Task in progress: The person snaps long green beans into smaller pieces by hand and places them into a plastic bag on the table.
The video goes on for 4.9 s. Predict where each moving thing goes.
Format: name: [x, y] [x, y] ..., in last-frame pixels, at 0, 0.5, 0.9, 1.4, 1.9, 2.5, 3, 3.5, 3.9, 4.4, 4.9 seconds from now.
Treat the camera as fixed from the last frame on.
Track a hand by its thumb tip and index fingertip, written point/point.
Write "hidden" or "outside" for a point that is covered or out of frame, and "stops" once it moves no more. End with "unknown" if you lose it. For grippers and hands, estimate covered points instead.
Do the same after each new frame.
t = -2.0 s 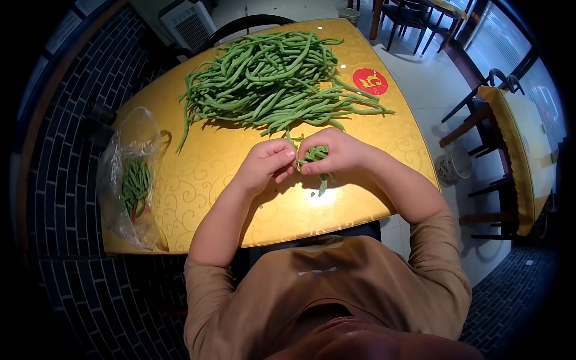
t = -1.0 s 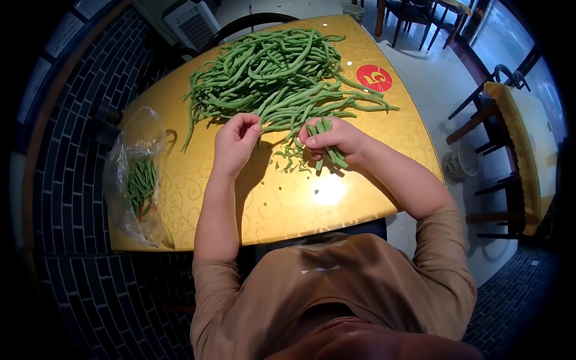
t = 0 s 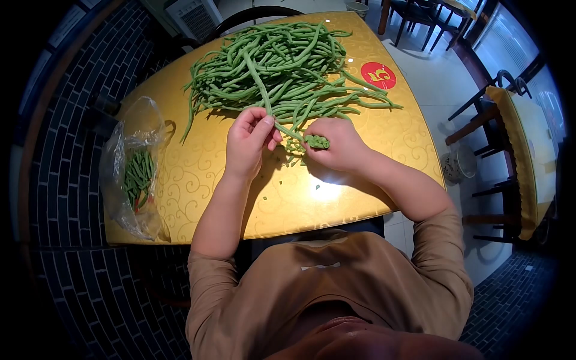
bunch of snapped green bean pieces: [317, 142] [329, 130] [317, 140] [338, 120] [325, 139] [331, 127] [328, 135] [319, 137] [308, 147] [338, 129] [203, 148]
long green bean: [266, 101] [276, 114] [281, 107] [296, 112] [298, 134] [298, 131] [308, 144] hidden hidden hidden hidden
left hand: [270, 117]/[271, 116] [283, 124]/[283, 116] [294, 128]/[297, 127] [304, 138]/[310, 136] [294, 130]/[296, 123] [301, 140]/[297, 114] [306, 145]/[303, 119] [296, 137]/[292, 131] [291, 136]/[289, 135] [284, 137]/[283, 135] [292, 146]/[296, 142]
right hand: [306, 147]/[308, 139] [305, 130]/[308, 129] [304, 150]/[306, 139] [316, 117]/[314, 110] [307, 143]/[305, 138] [313, 119]/[313, 115] [311, 133]/[309, 130] [309, 142]/[314, 127] [314, 153]/[310, 133] [322, 127]/[324, 121] [181, 145]/[186, 147]

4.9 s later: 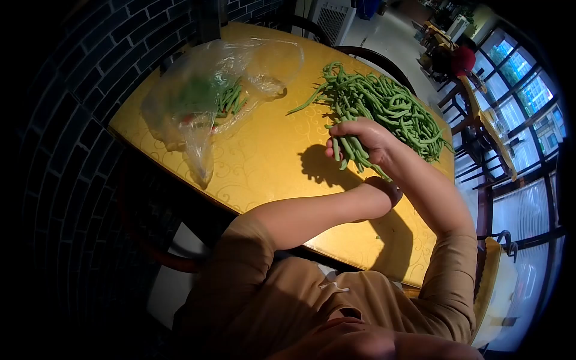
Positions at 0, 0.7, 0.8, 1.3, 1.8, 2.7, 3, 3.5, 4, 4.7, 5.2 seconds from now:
curved green bean: hidden hidden hidden hidden [421, 136] [392, 148] [393, 170] [399, 179] [394, 173] [410, 195] [402, 196]
left hand: [388, 199]/[387, 197] [387, 192]/[386, 191] [387, 188]/[387, 186] [391, 180]/[392, 176] [391, 157]/[392, 150] [397, 150]/[398, 151] [410, 173]/[410, 169] [407, 189]/[405, 188] [404, 184]/[403, 179] [402, 209]/[398, 213] [403, 186]/[397, 196]
right hand: [335, 129]/[331, 133] [351, 112]/[344, 108] [405, 137]/[402, 133] [418, 181]/[420, 174] [430, 162]/[426, 158] [412, 188]/[405, 191] [434, 178]/[427, 177] [409, 193]/[400, 197] [406, 193]/[401, 195] [410, 194]/[405, 191] [403, 199]/[400, 198]

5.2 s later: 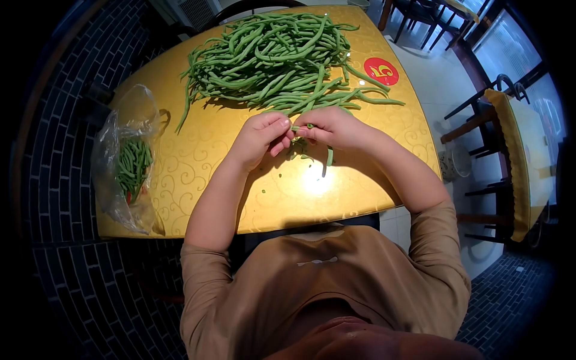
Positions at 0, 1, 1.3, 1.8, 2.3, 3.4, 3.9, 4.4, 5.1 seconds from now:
long green bean: hidden [251, 99] [253, 97] [242, 95] [242, 96] [307, 122] [298, 136] hidden hidden
thick long green bean: [316, 95] [316, 95] [316, 95] [316, 95] [316, 95] [316, 95] [316, 95] [316, 95] [267, 82]
bunch of snapped green bean pieces: [328, 151] [312, 116] [317, 119] [323, 108] [315, 135] [317, 106] [307, 139] [321, 122] [321, 116]
left hand: [286, 120]/[289, 135] [272, 107]/[278, 99] [259, 99]/[267, 96] [237, 93]/[241, 90] [236, 93]/[239, 88] [316, 142]/[313, 148] [294, 125]/[289, 137] [274, 108]/[262, 119] [280, 112]/[280, 106]
right hand: [299, 132]/[300, 131] [299, 125]/[298, 123] [303, 132]/[312, 135] [302, 110]/[303, 118] [311, 141]/[308, 136] [298, 109]/[301, 110] [303, 148]/[302, 140] [303, 123]/[306, 125] [302, 131]/[304, 133]

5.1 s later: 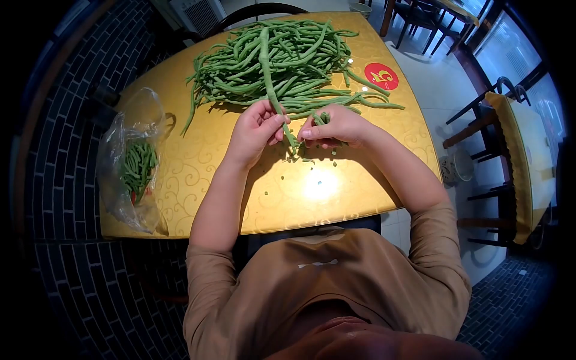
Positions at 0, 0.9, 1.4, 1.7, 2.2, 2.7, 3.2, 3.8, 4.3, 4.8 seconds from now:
thick long green bean: [269, 85] [252, 103] [284, 114] [282, 113] [280, 106] [307, 124] hidden hidden hidden hidden
bunch of snapped green bean pieces: [321, 120] [337, 96] [328, 105] [315, 123] [302, 182] [320, 108] [352, 84] [342, 101] [327, 110] [316, 127]
thin long green bean: hidden hidden [355, 95] [355, 95] [355, 95] [355, 95] [349, 97] [322, 92] [266, 98] [263, 99]
left hand: [282, 115]/[282, 110] [257, 103]/[261, 97] [281, 114]/[283, 107] [289, 121]/[290, 114] [296, 123]/[297, 118] [315, 143]/[316, 136] [283, 116]/[282, 119] [297, 125]/[297, 114] [284, 115]/[285, 113] [275, 108]/[281, 109]
right hand: [304, 134]/[305, 136] [320, 99]/[316, 102] [307, 115]/[310, 119] [296, 132]/[299, 136] [297, 184]/[296, 175] [304, 114]/[302, 111] [348, 94]/[347, 87] [334, 103]/[326, 89] [306, 121]/[313, 119] [303, 142]/[312, 136]

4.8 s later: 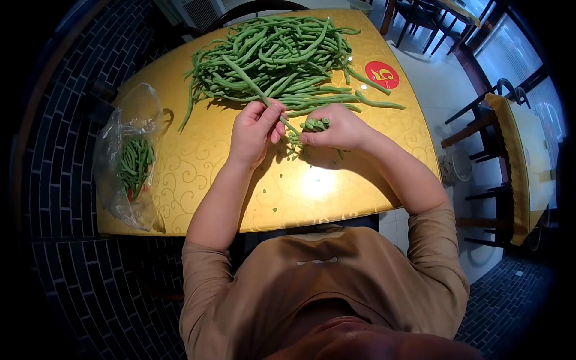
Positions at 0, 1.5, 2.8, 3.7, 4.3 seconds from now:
bunch of snapped green bean pieces: [316, 125] [331, 115] [316, 119] [137, 165] hidden
thin long green bean: [263, 95] [301, 130] hidden hidden hidden
left hand: [275, 105]/[281, 106] [304, 132]/[290, 92] [291, 136]/[285, 136] [302, 128]/[304, 111] [278, 127]/[274, 127]
right hand: [303, 140]/[312, 133] [309, 106]/[311, 110] [299, 129]/[305, 128] [126, 158]/[131, 158] [314, 80]/[311, 74]

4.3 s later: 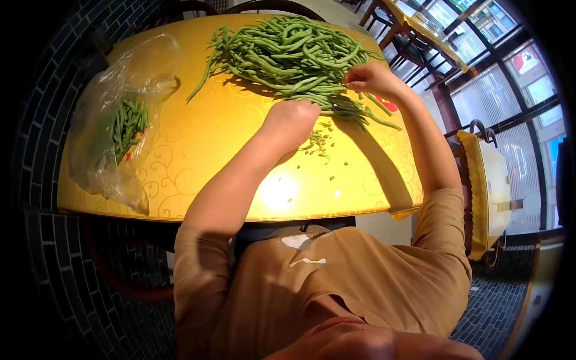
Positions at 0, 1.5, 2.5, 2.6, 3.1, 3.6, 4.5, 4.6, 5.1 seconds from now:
long green bean: hidden [292, 85] [312, 99] [312, 108] [344, 115] [351, 149] hidden hidden hidden
few snapped green bean pieces: hidden hidden hidden hidden hidden hidden [355, 139] [353, 140] [364, 128]
left hand: [311, 119]/[307, 119] [315, 92]/[314, 88] [330, 112]/[333, 107] [334, 116]/[336, 109] [348, 137]/[344, 112] [359, 152]/[372, 150] [342, 135]/[351, 133] [341, 141]/[346, 138] [321, 121]/[319, 122]
right hand: [351, 88]/[347, 82] [336, 127]/[334, 126] [343, 129]/[338, 128] [341, 126]/[339, 128] [358, 126]/[345, 127] [337, 128]/[335, 135] [346, 140]/[341, 142] [343, 143]/[339, 145] [358, 127]/[349, 129]

